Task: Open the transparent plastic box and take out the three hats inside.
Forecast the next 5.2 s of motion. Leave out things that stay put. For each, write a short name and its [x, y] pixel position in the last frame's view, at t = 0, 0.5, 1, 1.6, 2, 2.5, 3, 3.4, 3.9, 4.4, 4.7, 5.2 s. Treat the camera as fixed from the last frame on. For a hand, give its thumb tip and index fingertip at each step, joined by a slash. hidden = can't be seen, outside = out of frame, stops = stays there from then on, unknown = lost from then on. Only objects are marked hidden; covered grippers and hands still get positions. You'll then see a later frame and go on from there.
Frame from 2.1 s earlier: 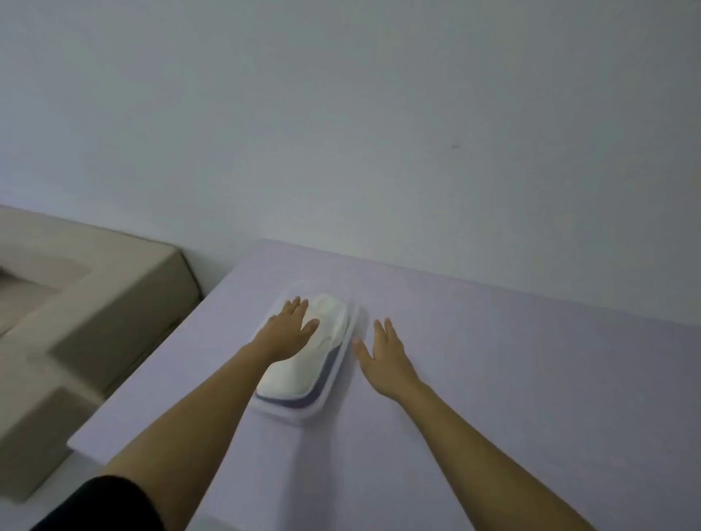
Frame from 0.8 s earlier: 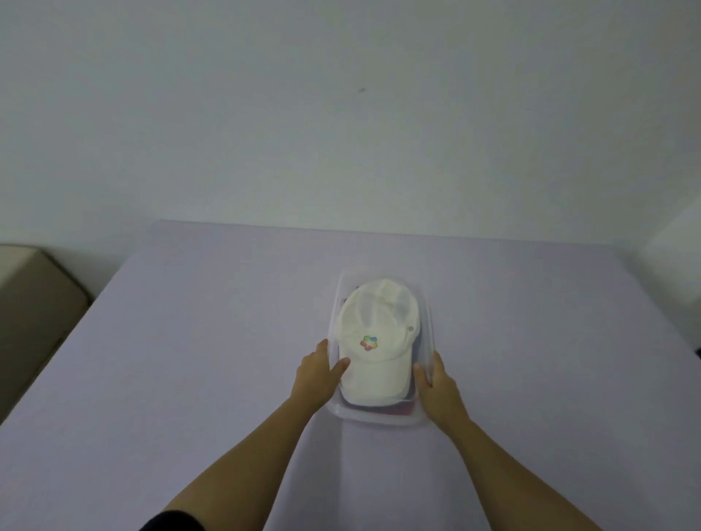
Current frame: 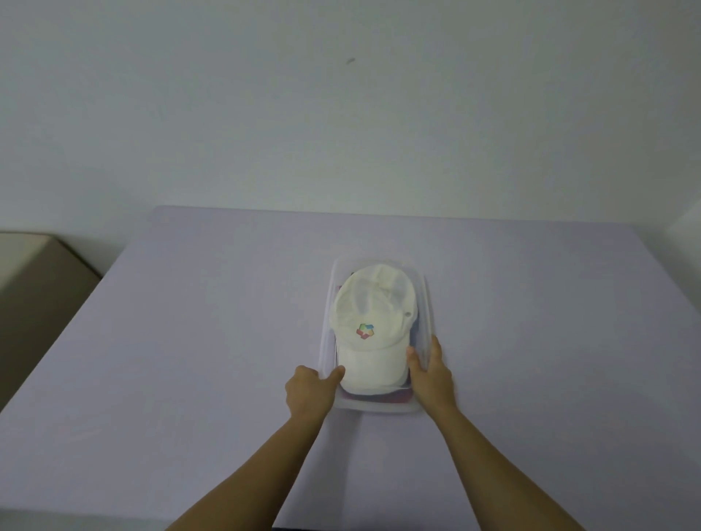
transparent plastic lid: [377, 332] [376, 331] [377, 331] [342, 295] [271, 316] [282, 334] stops
white cap with colorful logo: [373, 327] [373, 327] [372, 328] [372, 328] [372, 328] [372, 328] [372, 328] [372, 328] [370, 310] [463, 243] [482, 270] [476, 280]
left hand: [341, 365]/[318, 385] [339, 366]/[317, 385] [341, 363]/[319, 377] [288, 333]/[273, 318] [220, 351]/[215, 338] [245, 373]/[243, 369] [271, 354]/[252, 331] [339, 365]/[328, 327] [331, 358]/[326, 328] [401, 314]/[391, 290] [409, 324]/[391, 300] [377, 299]/[359, 291]
right hand: [409, 347]/[432, 334] [411, 346]/[434, 335] [412, 346]/[433, 334] [420, 353]/[432, 339] [422, 385]/[431, 337] [423, 386]/[429, 337] [406, 366]/[419, 336] [381, 397]/[372, 327] [398, 354]/[379, 319] [496, 292]/[487, 264] [520, 320]/[499, 281] [503, 334]/[492, 294]

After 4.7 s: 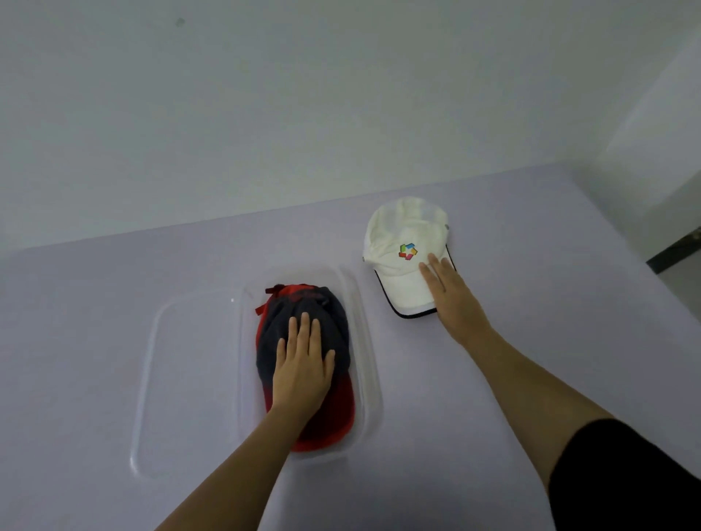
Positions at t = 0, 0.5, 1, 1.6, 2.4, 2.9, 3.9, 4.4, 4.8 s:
dark gray cap with maroon brim: [306, 365] [306, 365] [305, 361] [303, 356] [446, 402] [434, 392] stops
red cap with black patch: [287, 292] [287, 292] [287, 292] [287, 292] [287, 292] [287, 292] [299, 347] [506, 294] [521, 317]
left hand: [330, 348]/[311, 318] [291, 324]/[272, 315] [266, 333]/[268, 330] [237, 327]/[233, 296] [433, 379]/[426, 347] [337, 348]/[315, 314] [277, 287]/[282, 324] [510, 249]/[507, 265] [502, 278]/[489, 284]
right hand: [457, 305]/[428, 267] [442, 322]/[424, 280] [322, 333]/[332, 312] [317, 339]/[326, 293] [464, 373]/[469, 346] [377, 376]/[378, 340] [302, 429]/[343, 347] [539, 344]/[557, 317] [554, 353]/[569, 331]

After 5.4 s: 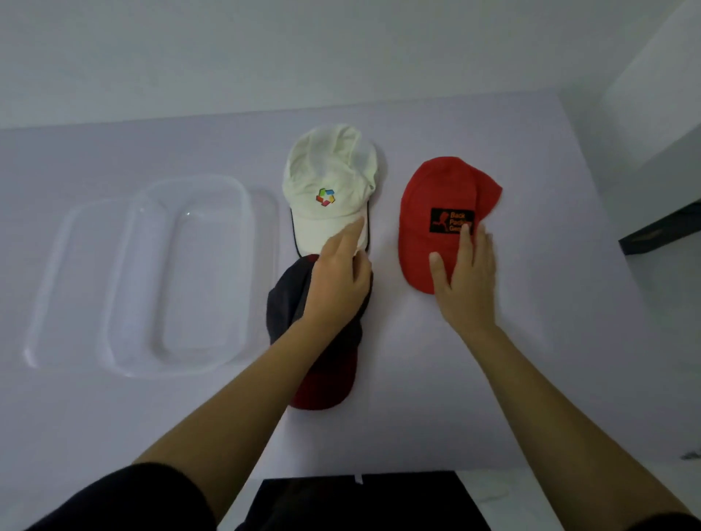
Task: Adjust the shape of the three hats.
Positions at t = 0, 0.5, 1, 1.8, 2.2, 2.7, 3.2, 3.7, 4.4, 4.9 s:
dark gray cap with maroon brim: [312, 328] [313, 326] [319, 324] [302, 295] [306, 274] [300, 277] [303, 262] [308, 264] [294, 271] [297, 271]
left hand: [362, 252]/[357, 218] [309, 403]/[288, 346] [297, 400]/[303, 366] [306, 366]/[286, 298] [296, 327]/[247, 270] [310, 349]/[275, 274] [278, 325]/[238, 255] [306, 314]/[297, 274] [276, 338]/[270, 297] [280, 321]/[251, 255]
right hand: [436, 253]/[468, 228] [328, 407]/[335, 338] [352, 378]/[369, 336] [349, 315]/[342, 268] [332, 299]/[338, 270] [309, 317]/[315, 279] [335, 336]/[355, 256] [334, 335]/[334, 276] [337, 338]/[326, 276] [329, 338]/[343, 281]

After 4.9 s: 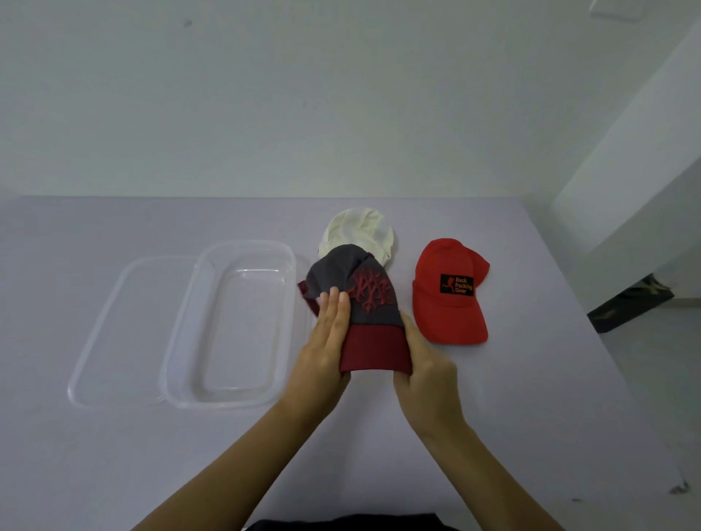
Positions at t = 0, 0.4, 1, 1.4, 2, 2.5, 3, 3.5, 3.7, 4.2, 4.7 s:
dark gray cap with maroon brim: [360, 307] [371, 313] [376, 325] [377, 336] [374, 333] [382, 382] [366, 379] [366, 377] [367, 374] [371, 372] [366, 380]
left hand: [352, 343]/[346, 286] [357, 354]/[356, 293] [346, 366]/[338, 294] [364, 294]/[361, 258] [365, 277]/[380, 267] [369, 325]/[378, 324] [361, 327]/[357, 333] [345, 332]/[346, 350] [336, 333]/[333, 343] [336, 328]/[336, 345] [329, 329]/[334, 346]
right hand: [388, 358]/[400, 313] [395, 374]/[402, 313] [413, 385]/[391, 324] [406, 394]/[378, 348] [412, 332]/[432, 283] [390, 347]/[385, 335] [381, 355]/[382, 350] [390, 343]/[386, 354] [386, 337]/[395, 350] [390, 333]/[399, 349] [388, 330]/[388, 351]

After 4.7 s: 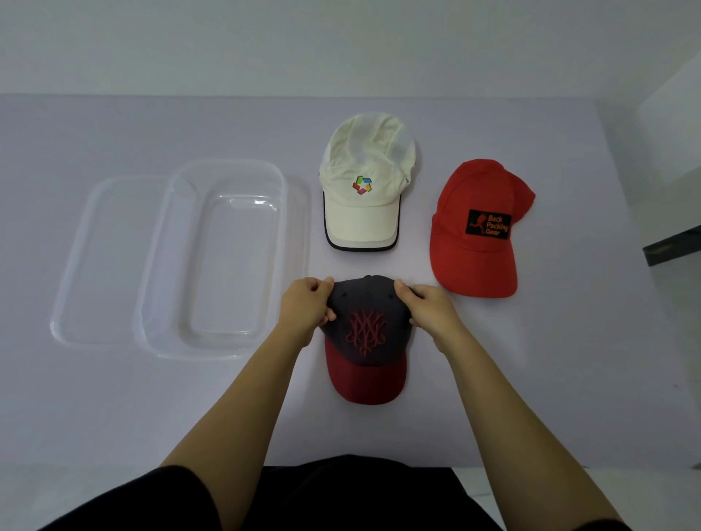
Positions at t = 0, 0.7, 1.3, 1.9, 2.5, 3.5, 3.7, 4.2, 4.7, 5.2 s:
red cap with black patch: [478, 228] [478, 228] [478, 228] [479, 227] [482, 239] [492, 245] [460, 264] [471, 262] [481, 278] [510, 319]
left hand: [326, 277]/[332, 296] [315, 273]/[319, 286] [302, 262]/[309, 279] [453, 280]/[446, 245] [471, 290]/[455, 250] [487, 304]/[471, 262] [442, 271]/[460, 278] [423, 266]/[440, 268] [481, 209]/[497, 216] [543, 223]/[549, 247]
right hand: [397, 279]/[395, 301] [401, 288]/[398, 293] [409, 276]/[406, 274] [496, 300]/[510, 250] [517, 292]/[528, 258] [520, 317]/[551, 271] [500, 334]/[538, 291] [510, 333]/[526, 294] [514, 340]/[522, 302] [603, 276]/[538, 263]

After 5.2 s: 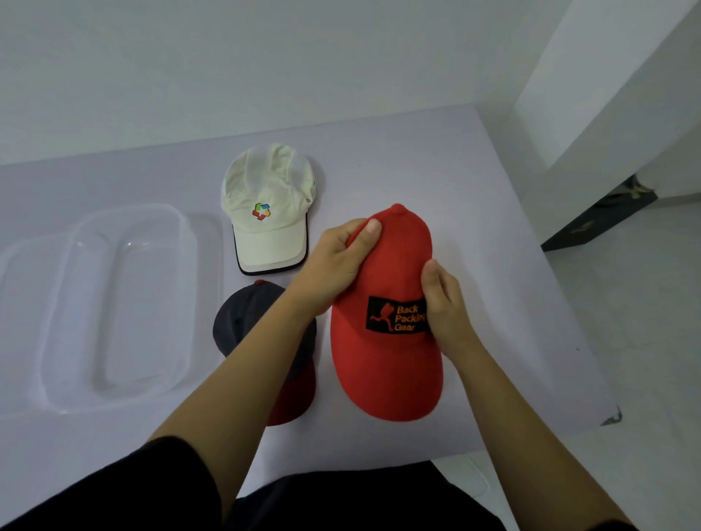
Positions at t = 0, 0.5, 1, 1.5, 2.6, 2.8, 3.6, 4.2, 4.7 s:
red cap with black patch: [388, 313] [394, 338] [395, 340] [389, 338] [387, 344] [387, 336] [383, 337] stops
left hand: [377, 221]/[391, 241] [365, 281]/[360, 288] [359, 305]/[355, 304] [337, 303]/[346, 314] [356, 291]/[359, 300] [353, 281]/[358, 292] [341, 285]/[340, 296] [323, 230]/[315, 233] [247, 225]/[251, 217]
right hand: [424, 260]/[394, 257] [415, 282]/[415, 303] [430, 311]/[420, 306] [428, 305]/[426, 319] [418, 288]/[424, 309] [415, 279]/[418, 299] [405, 278]/[407, 290] [419, 237]/[423, 240] [293, 240]/[295, 207]

